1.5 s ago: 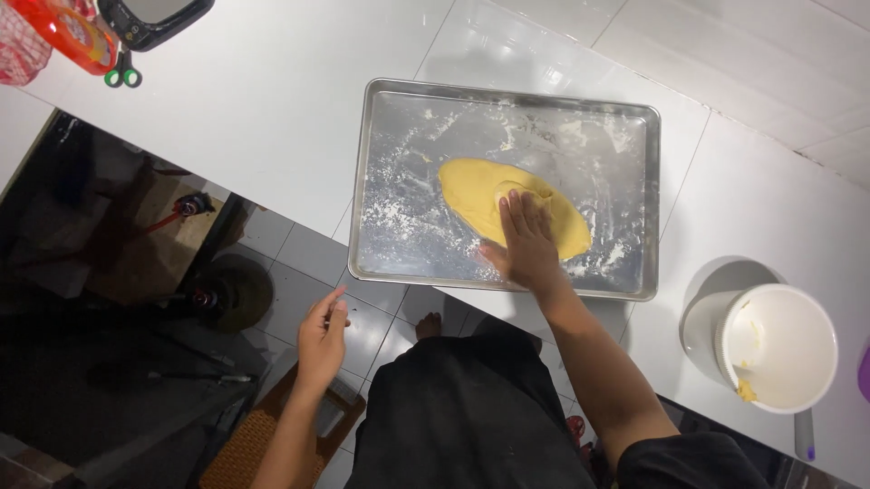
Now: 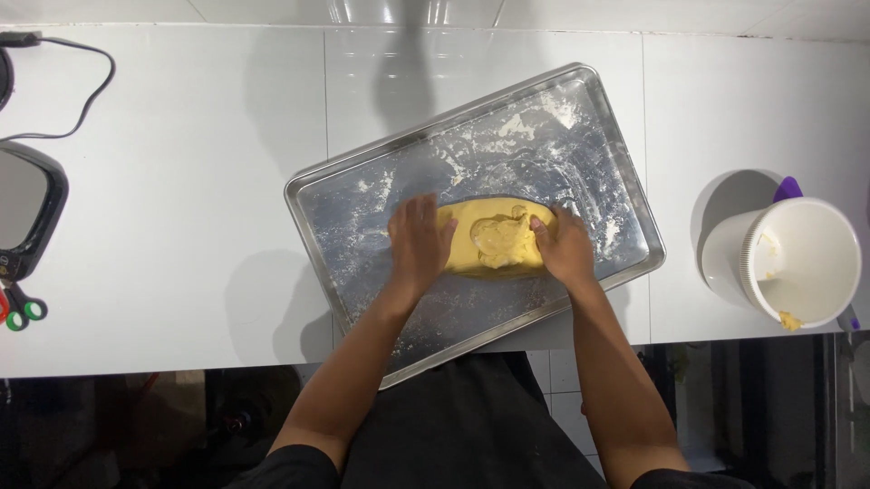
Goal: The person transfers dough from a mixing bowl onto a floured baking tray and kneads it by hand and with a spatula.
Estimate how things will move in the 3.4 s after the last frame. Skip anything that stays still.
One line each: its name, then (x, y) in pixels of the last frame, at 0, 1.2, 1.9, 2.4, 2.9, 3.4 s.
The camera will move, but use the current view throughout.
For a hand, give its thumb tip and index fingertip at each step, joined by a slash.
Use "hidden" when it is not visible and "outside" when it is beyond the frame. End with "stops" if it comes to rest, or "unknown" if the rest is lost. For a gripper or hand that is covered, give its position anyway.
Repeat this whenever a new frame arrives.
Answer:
large yellow dough: (492, 238) (501, 236) (497, 258) (497, 240) (495, 234) (491, 236)
left hand: (456, 220)/(439, 198) (483, 243)/(462, 218) (469, 298)/(463, 303) (478, 244)/(458, 212) (496, 260)/(478, 212) (487, 282)/(479, 236)
right hand: (530, 218)/(550, 210) (507, 267)/(525, 214) (519, 303)/(512, 290) (505, 254)/(510, 215) (480, 288)/(480, 238) (523, 293)/(539, 244)

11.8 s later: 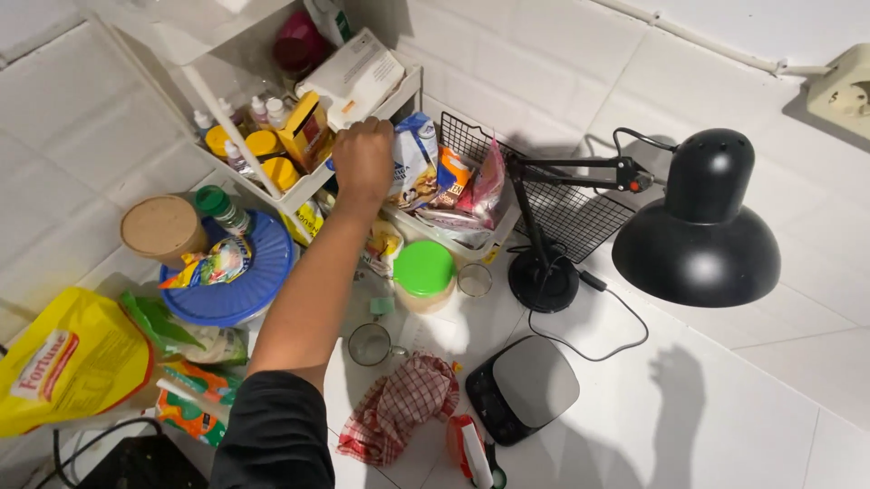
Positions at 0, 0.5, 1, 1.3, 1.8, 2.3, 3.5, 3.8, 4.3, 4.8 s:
blue and white flour bag: (411, 160) (451, 108) outside outside outside outside outside outside outside outside
blue bag clip: (332, 164) (289, 91) outside outside outside outside outside hidden hidden hidden
left hand: (382, 131)/(381, 140) (407, 67)/(420, 74) unknown

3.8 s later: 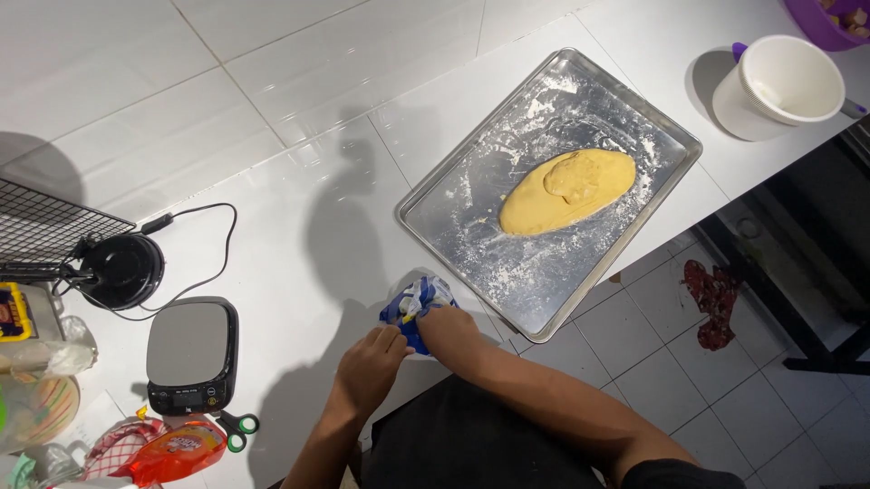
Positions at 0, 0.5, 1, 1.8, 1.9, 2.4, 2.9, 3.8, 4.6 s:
large yellow dough: (567, 192) (567, 192) (567, 192) (567, 192) (567, 192) (567, 192) (567, 192) (549, 197) (559, 193)
blue and white flour bag: (419, 310) (411, 301) (367, 281) (241, 180) (257, 175) stops
left hand: (415, 354)/(402, 348) (411, 357)/(406, 325) (318, 264)/(326, 262) (224, 221)/(185, 204) (260, 232)/(223, 219) (395, 301)/(371, 291) (486, 241)/(474, 233) (557, 192)/(539, 180) (534, 187)/(522, 179)
right hand: (430, 330)/(432, 342) (416, 322)/(424, 328) (454, 248)/(448, 245) (583, 120)/(580, 131) (572, 136)/(566, 145) (583, 134)/(578, 127) (649, 121)/(642, 114) (566, 183)/(557, 159) (568, 217)/(546, 177)

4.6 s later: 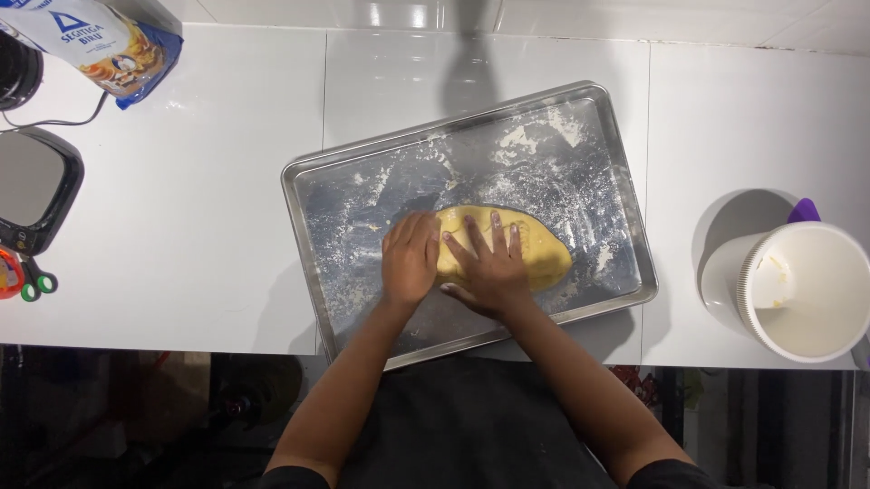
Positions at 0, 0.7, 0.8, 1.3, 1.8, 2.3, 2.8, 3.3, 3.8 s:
left hand: (436, 233)/(432, 215) (428, 233)/(403, 237) (431, 235)/(404, 239) (447, 264)/(436, 254) (440, 266)/(412, 263) (451, 265)/(421, 246) (446, 271)/(401, 253) (438, 264)/(402, 229) (501, 239)/(501, 214)
right hand: (439, 288)/(446, 234) (523, 242)/(539, 216) (536, 244)/(566, 230) (523, 258)/(545, 243) (440, 273)/(413, 239) (445, 259)/(423, 237) (460, 266)/(448, 266) (505, 269)/(530, 201) (511, 249)/(523, 254)

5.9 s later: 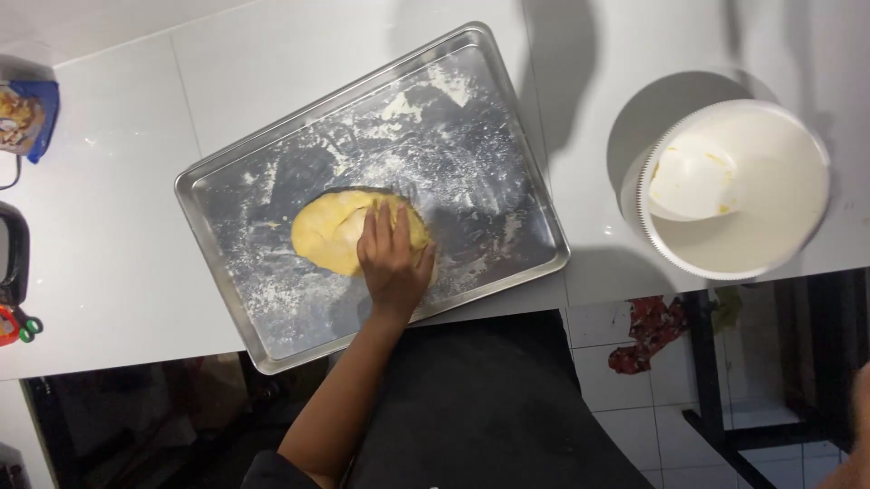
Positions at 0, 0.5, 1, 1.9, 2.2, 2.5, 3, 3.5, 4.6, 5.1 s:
large yellow dough: (357, 232) (352, 244) (330, 243) (336, 238) (334, 254) (345, 262) (328, 276) (334, 283) (340, 300) (288, 246)
purple spatula: hidden (447, 252) (405, 269) (404, 243) (377, 277) (384, 198) (364, 287) (342, 242) (429, 288) (390, 226)
left hand: (434, 241)/(402, 207) (342, 248)/(295, 231) (314, 260)/(274, 244) (350, 227)/(353, 187) (333, 222)/(351, 225) (332, 237)/(336, 231) (293, 240)/(312, 232) (291, 248)/(271, 217) (286, 284)/(298, 268) (207, 228)/(251, 199)

